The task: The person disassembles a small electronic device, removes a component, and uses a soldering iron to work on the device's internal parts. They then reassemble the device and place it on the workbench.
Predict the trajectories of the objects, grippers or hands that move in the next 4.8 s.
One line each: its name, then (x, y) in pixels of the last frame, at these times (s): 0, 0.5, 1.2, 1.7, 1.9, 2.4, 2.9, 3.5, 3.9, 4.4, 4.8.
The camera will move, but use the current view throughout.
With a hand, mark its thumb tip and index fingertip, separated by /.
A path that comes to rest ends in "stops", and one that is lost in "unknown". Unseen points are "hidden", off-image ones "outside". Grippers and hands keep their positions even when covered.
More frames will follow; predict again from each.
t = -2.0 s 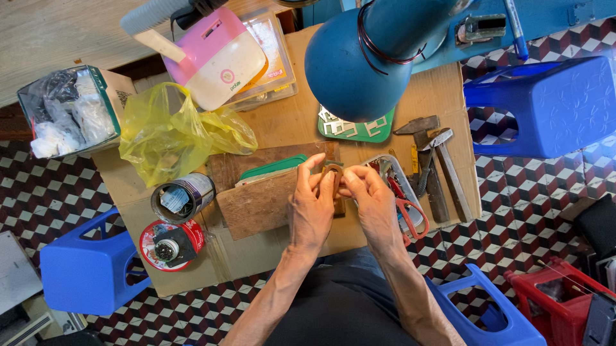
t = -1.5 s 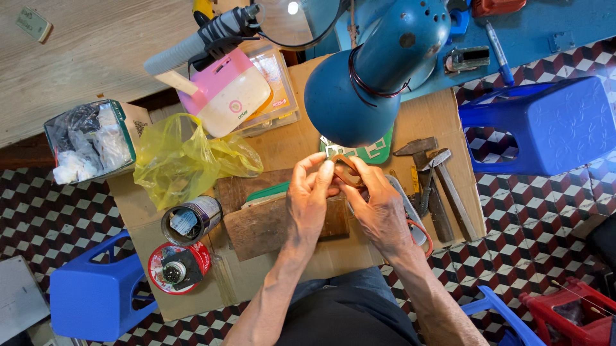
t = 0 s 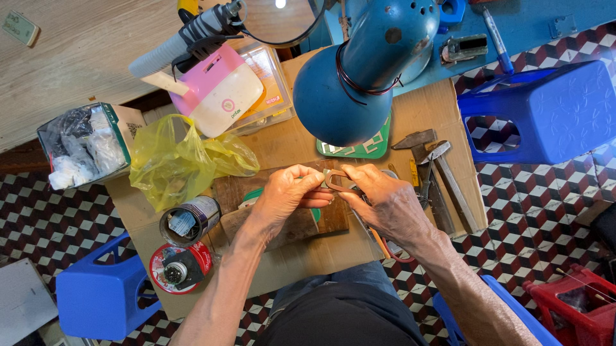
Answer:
copper wire coil with long leads: (342, 183) (340, 182) (333, 189) (331, 192) (331, 193) (331, 196) (324, 198) (277, 279) (252, 281) (251, 244) (247, 231)
left hand: (316, 172)/(321, 180) (318, 173)/(323, 177) (309, 186)/(318, 187) (309, 186)/(315, 190) (308, 188)/(316, 192) (308, 190)/(320, 193) (312, 199)/(318, 197) (265, 279)/(271, 272) (231, 279)/(242, 269) (245, 241)/(261, 237) (254, 233)/(251, 221)
right hand: (343, 197)/(345, 166) (343, 196)/(345, 165) (337, 204)/(336, 172) (336, 206)/(336, 175) (337, 209)/(335, 176) (336, 212)/(333, 177) (329, 213)/(329, 183) (282, 297)/(270, 268) (264, 299)/(257, 276) (259, 285)/(266, 257) (421, 173)/(425, 155)

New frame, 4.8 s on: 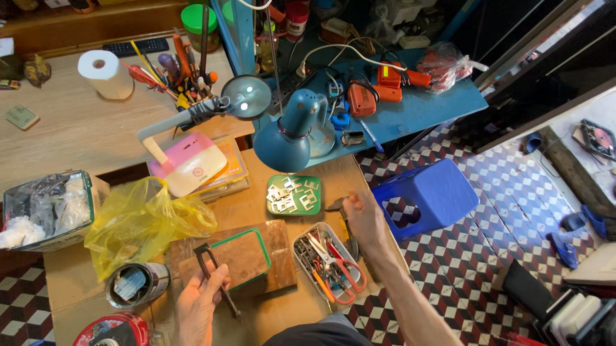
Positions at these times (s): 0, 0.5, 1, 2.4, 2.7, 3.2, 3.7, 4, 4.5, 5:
copper wire coil with long leads: (214, 273) (223, 313) (212, 324) (164, 262) (172, 260) (238, 245) (280, 234) (279, 233) (286, 234) (285, 231)
black rectangular bobbin with metal core: (352, 138) (352, 138) (359, 127) (213, 254) (213, 254) (213, 254) (219, 245) (228, 242) (219, 235) (221, 224)
left hand: (221, 272)/(218, 266) (238, 316)/(228, 308) (229, 323)/(216, 324) (171, 273)/(155, 262) (180, 263)/(164, 256) (245, 252)/(227, 245) (209, 255)/(195, 240) (235, 254)/(220, 229) (226, 243)/(217, 229) (229, 232)/(218, 218)
right hand: (349, 200)/(350, 189) (368, 137)/(362, 120) (365, 134)/(363, 121) (278, 239)/(277, 228) (261, 259)/(261, 250) (248, 246)/(242, 241) (290, 220)/(285, 226) (287, 226)/(282, 228) (294, 227)/(288, 226) (292, 224)/(285, 223)

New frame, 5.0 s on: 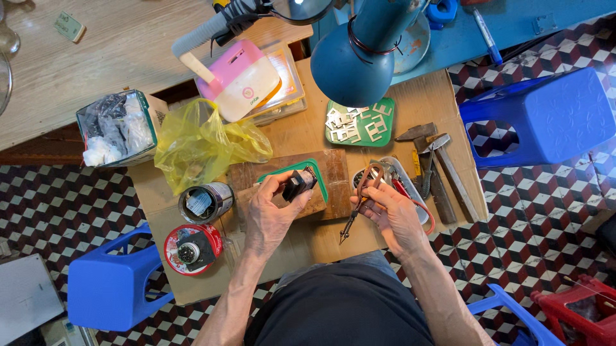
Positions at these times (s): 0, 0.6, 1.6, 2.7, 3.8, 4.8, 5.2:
copper wire coil with long leads: (364, 194) (356, 196) (354, 199) (400, 168) (384, 176) (389, 181) (353, 173)
black rectangular bobbin with metal core: (299, 184) (298, 182) (300, 185) (340, 136) (323, 135) (327, 161) (339, 168)
left hand: (308, 194)/(295, 176) (307, 191)/(298, 180) (313, 188)/(298, 179) (347, 123)/(347, 130) (308, 125)/(317, 129) (313, 152)/(327, 156) (318, 163)/(338, 165)
right hand: (374, 188)/(364, 184) (363, 196)/(355, 186) (361, 204)/(352, 193) (410, 167)/(398, 160) (385, 184)/(382, 160) (381, 191)/(389, 173) (350, 188)/(359, 161)

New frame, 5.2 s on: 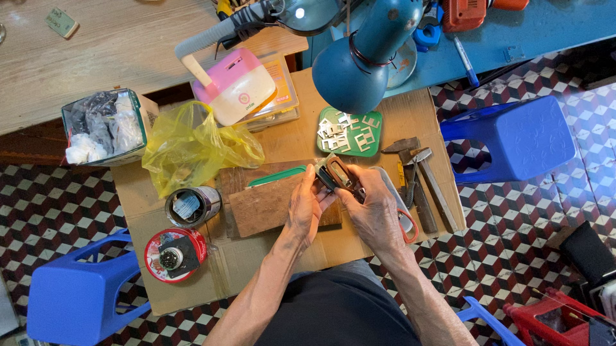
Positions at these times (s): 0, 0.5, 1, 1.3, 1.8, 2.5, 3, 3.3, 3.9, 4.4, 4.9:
copper wire coil with long leads: (343, 178) (332, 179) (323, 173) (319, 170) (319, 165) (323, 160) (321, 160) (322, 162) (319, 164) (317, 168) (301, 183)
black rectangular bobbin with metal core: (329, 173) (326, 175) (316, 169) (311, 164) (312, 159) (314, 150) (311, 152) (312, 153) (310, 154) (308, 159) (293, 179)
left hand: (309, 168)/(328, 170) (309, 172)/(324, 165) (294, 165)/(318, 165) (308, 164)/(316, 166) (309, 161)/(318, 161) (313, 153)/(318, 147) (315, 156)/(311, 150) (316, 155)/(311, 151) (311, 155)/(314, 153) (307, 158)/(309, 155) (288, 175)/(291, 175)
right hand: (339, 192)/(349, 167) (332, 194)/(340, 168) (322, 186)/(330, 164) (316, 184)/(325, 163) (319, 180)/(329, 158) (335, 176)/(331, 177) (333, 172)/(325, 171) (333, 173)/(324, 173) (332, 176)/(324, 178) (330, 179)/(323, 181) (316, 191)/(311, 193)

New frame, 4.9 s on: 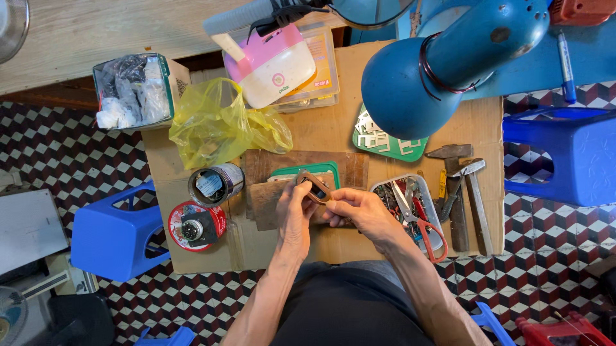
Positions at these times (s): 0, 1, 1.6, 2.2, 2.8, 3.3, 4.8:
copper wire coil with long leads: (318, 191) (308, 200) (303, 202) (316, 197) stops
black rectangular bobbin with metal core: (309, 185) (298, 199) (297, 204) (303, 202) (299, 201) (301, 199) (296, 204)
left hand: (304, 182)/(308, 179) (279, 214)/(267, 198) (295, 217)/(295, 195) (304, 214)/(297, 195) (303, 212)/(295, 192) (306, 211)/(298, 190) (301, 214)/(293, 193)
right hand: (332, 203)/(326, 202) (322, 205)/(324, 205) (318, 205)/(325, 203) (327, 202)/(325, 195) (321, 196)/(318, 197) (324, 196)/(318, 196) (320, 203)/(319, 197)

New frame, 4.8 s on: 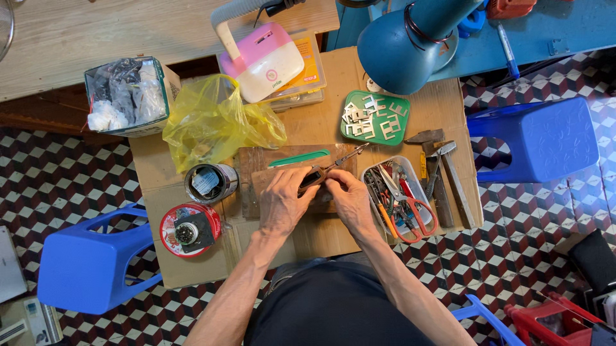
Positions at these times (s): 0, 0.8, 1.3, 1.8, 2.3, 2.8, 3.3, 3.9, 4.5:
copper wire coil with long leads: (324, 171) (346, 160) (343, 161) (334, 160) (319, 174) (322, 175) stops
black rectangular bobbin with metal core: (310, 179) (336, 167) (333, 167) (322, 167) (305, 181) (310, 182) (309, 183) (311, 184) (314, 184)
left hand: (315, 189)/(306, 169) (346, 171)/(338, 157) (338, 183)/(328, 149) (333, 176)/(321, 152) (312, 188)/(305, 170) (313, 191)/(306, 173) (311, 196)/(296, 171) (311, 196)/(300, 176) (298, 190)/(301, 185)
right hand: (329, 181)/(326, 177) (358, 162)/(351, 161) (357, 161)/(352, 161) (346, 159)/(342, 158) (328, 168)/(326, 172) (329, 173)/(330, 179) stops

